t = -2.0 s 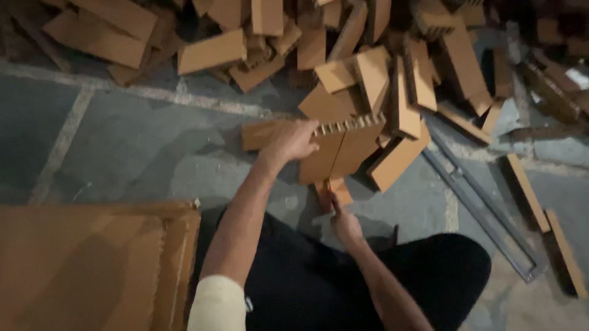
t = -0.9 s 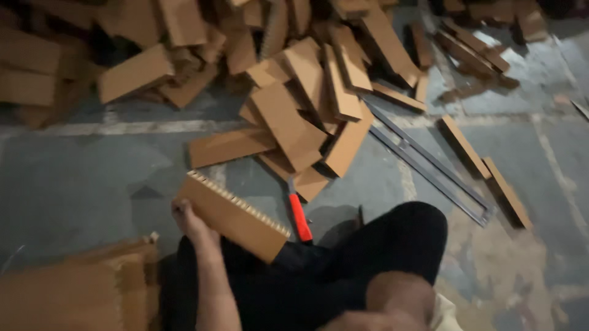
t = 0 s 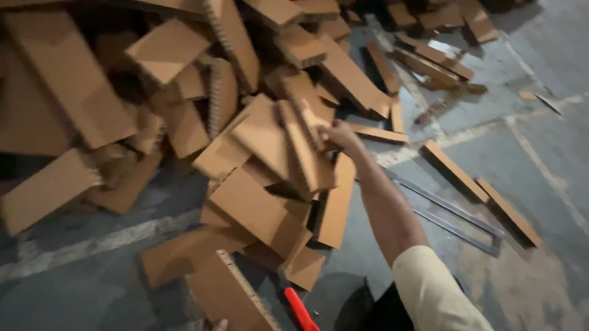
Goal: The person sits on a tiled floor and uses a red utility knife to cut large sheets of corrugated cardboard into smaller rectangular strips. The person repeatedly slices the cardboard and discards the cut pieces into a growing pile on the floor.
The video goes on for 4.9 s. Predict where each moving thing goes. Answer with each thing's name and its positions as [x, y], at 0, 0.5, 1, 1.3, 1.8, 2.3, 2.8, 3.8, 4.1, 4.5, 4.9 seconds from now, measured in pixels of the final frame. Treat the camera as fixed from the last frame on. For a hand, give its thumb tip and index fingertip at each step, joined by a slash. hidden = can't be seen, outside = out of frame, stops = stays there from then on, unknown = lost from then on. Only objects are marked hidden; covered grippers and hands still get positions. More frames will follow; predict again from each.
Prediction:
rectangular cardboard strip: [230, 296] [220, 252] [256, 254] [232, 270] [221, 274] [256, 271] [257, 280] hidden hidden hidden hidden
bunch of cardboard strips: [302, 143] [248, 178] [261, 199] [316, 152] [357, 175] [333, 199] [310, 202] hidden hidden hidden hidden
rectangular cardboard strip: [225, 143] [225, 143] [225, 143] [225, 143] [225, 143] [225, 143] [225, 143] [225, 143] [225, 143] [245, 165] [201, 166]
left hand: [224, 280]/[222, 278] [271, 231]/[271, 225] [250, 251]/[243, 241] [214, 267]/[212, 257] [205, 281]/[204, 261] [247, 270]/[244, 258] [248, 274]/[254, 268] unknown
right hand: [316, 126]/[330, 123] [273, 210]/[287, 184] [282, 230]/[288, 187] [324, 187]/[328, 168] [362, 191]/[359, 190] [336, 214]/[334, 213] [314, 213]/[320, 202] [255, 110]/[245, 65] [292, 216]/[292, 196] [280, 185]/[299, 164] [320, 175]/[318, 160]

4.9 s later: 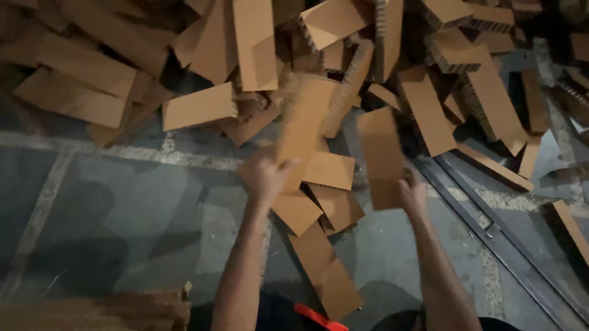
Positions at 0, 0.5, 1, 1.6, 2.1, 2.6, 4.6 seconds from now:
rectangular cardboard strip: [302, 131] [261, 185] [272, 180] [284, 179] [273, 241] hidden hidden
rectangular cardboard strip: [382, 158] [285, 159] [318, 166] [333, 180] outside hidden hidden
left hand: [297, 160]/[284, 161] [280, 208]/[273, 217] [288, 204]/[277, 197] [293, 199]/[284, 191] [259, 238]/[264, 212] unknown
right hand: [401, 180]/[404, 165] [311, 183]/[321, 153] [337, 195]/[341, 188] [337, 205]/[345, 170] outside/[330, 301] [365, 159]/[394, 85] [357, 281]/[358, 266]

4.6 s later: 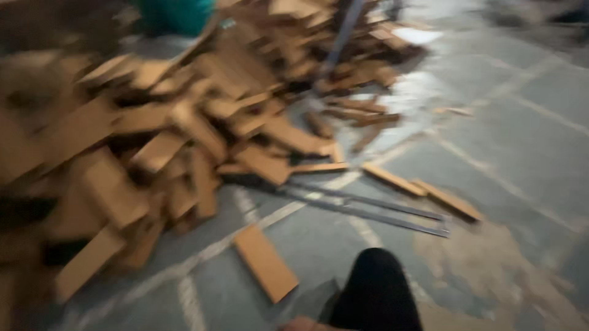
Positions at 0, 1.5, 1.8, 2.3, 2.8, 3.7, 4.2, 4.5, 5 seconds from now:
red utility knife: hidden outside outside [269, 286] [268, 260] [261, 254] [265, 259] [283, 276] [269, 283]
flat cardboard strip: [266, 263] [266, 263] [266, 263] [266, 263] [266, 263] [266, 263] [266, 263] [266, 263] [259, 294]
right hand: [287, 327]/[283, 315] outside outside [281, 299]/[273, 279] [276, 266]/[270, 273] [261, 256]/[260, 259] [267, 267]/[263, 268] [278, 283]/[278, 278] [275, 292]/[276, 286]

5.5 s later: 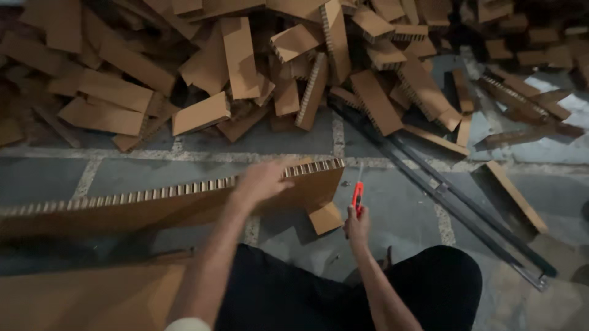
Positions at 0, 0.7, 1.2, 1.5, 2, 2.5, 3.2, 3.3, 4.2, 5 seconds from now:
red utility knife: [357, 198] [351, 185] [349, 179] [347, 172] [341, 197] [337, 215] [358, 183] [345, 183] [425, 204] [340, 175]
long honeycomb cardboard sheet: [138, 211] [169, 197] [153, 201] [152, 202] [162, 203] [162, 201] [182, 192] [188, 192] [188, 192] [169, 198]
thin cardboard offcut: hidden hidden hidden hidden hidden [344, 182] [359, 157] [354, 148] hidden hidden
left hand: [290, 187]/[290, 159] [316, 171]/[311, 155] [316, 170]/[313, 154] [316, 170]/[311, 155] [314, 171]/[308, 158] [315, 167]/[308, 153] [318, 169]/[313, 152] [318, 168]/[312, 152] [285, 173]/[289, 151] [314, 165]/[306, 153]
right hand: [351, 207]/[354, 208] [350, 212]/[355, 188] [349, 208]/[351, 181] [346, 199]/[350, 172] [342, 227]/[344, 199] [340, 243]/[339, 218] [343, 185]/[352, 182] [337, 188]/[345, 183] [415, 206]/[420, 199] [340, 203]/[344, 176]

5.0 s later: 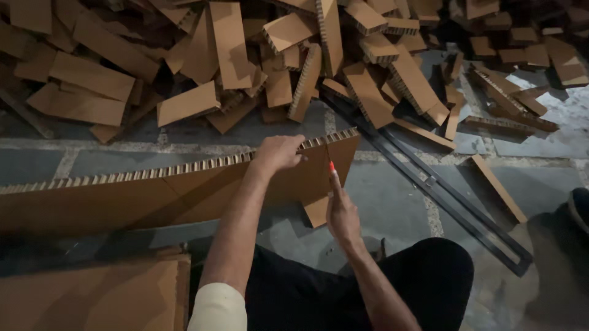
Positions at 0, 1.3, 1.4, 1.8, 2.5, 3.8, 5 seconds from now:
red utility knife: [332, 168] [374, 193] [376, 187] [335, 165] [329, 177] [334, 162] [341, 208]
long honeycomb cardboard sheet: [152, 196] [140, 200] [144, 201] [166, 200] [168, 195] [168, 197] [155, 204]
rectangular cardboard strip: [342, 161] [346, 128] stops
rectangular cardboard strip: hidden hidden hidden [347, 159] [344, 159] [365, 94] [365, 94]
rectangular cardboard strip: hidden hidden hidden hidden hidden [344, 153] [347, 138]
left hand: [306, 159]/[297, 146] [272, 167]/[271, 151] [278, 166]/[275, 151] [311, 159]/[306, 148] [314, 159]/[305, 147] [312, 156]/[301, 145] [299, 164]/[291, 149]
right hand: [332, 197]/[336, 170] [366, 201]/[363, 202] [369, 201]/[378, 185] [334, 196]/[341, 167] [330, 207]/[332, 178] [335, 190]/[339, 162] [341, 217]/[340, 196]

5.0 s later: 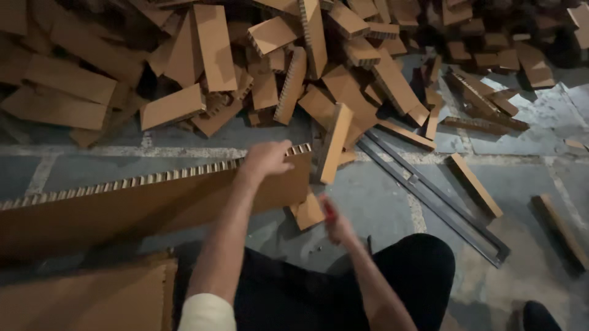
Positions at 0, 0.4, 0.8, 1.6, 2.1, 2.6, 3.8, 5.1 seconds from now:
red utility knife: [329, 211] [356, 183] [313, 168] [311, 208] [370, 187] [317, 166] [324, 197] [300, 161]
long honeycomb cardboard sheet: [143, 210] [149, 211] [144, 207] [148, 206] [145, 205] [152, 209] [173, 199] [172, 201]
rectangular cardboard strip: [335, 143] [327, 120] stops
rectangular cardboard strip: hidden hidden [314, 157] [305, 155] [307, 119] stops
rectangular cardboard strip: hidden hidden hidden hidden hidden [327, 157] [316, 151] [307, 142]
left hand: [288, 168]/[280, 153] [274, 169]/[267, 158] [289, 163]/[280, 152] [290, 163]/[280, 152] [264, 170]/[263, 150] [291, 164]/[283, 152] [282, 165]/[278, 147] [283, 165]/[273, 152]
right hand: [330, 220]/[328, 198] [349, 200]/[363, 176] [315, 197]/[318, 168] [318, 229]/[313, 203] [358, 205]/[367, 183] [319, 196]/[322, 167] [324, 209]/[323, 197] [304, 193]/[304, 161]

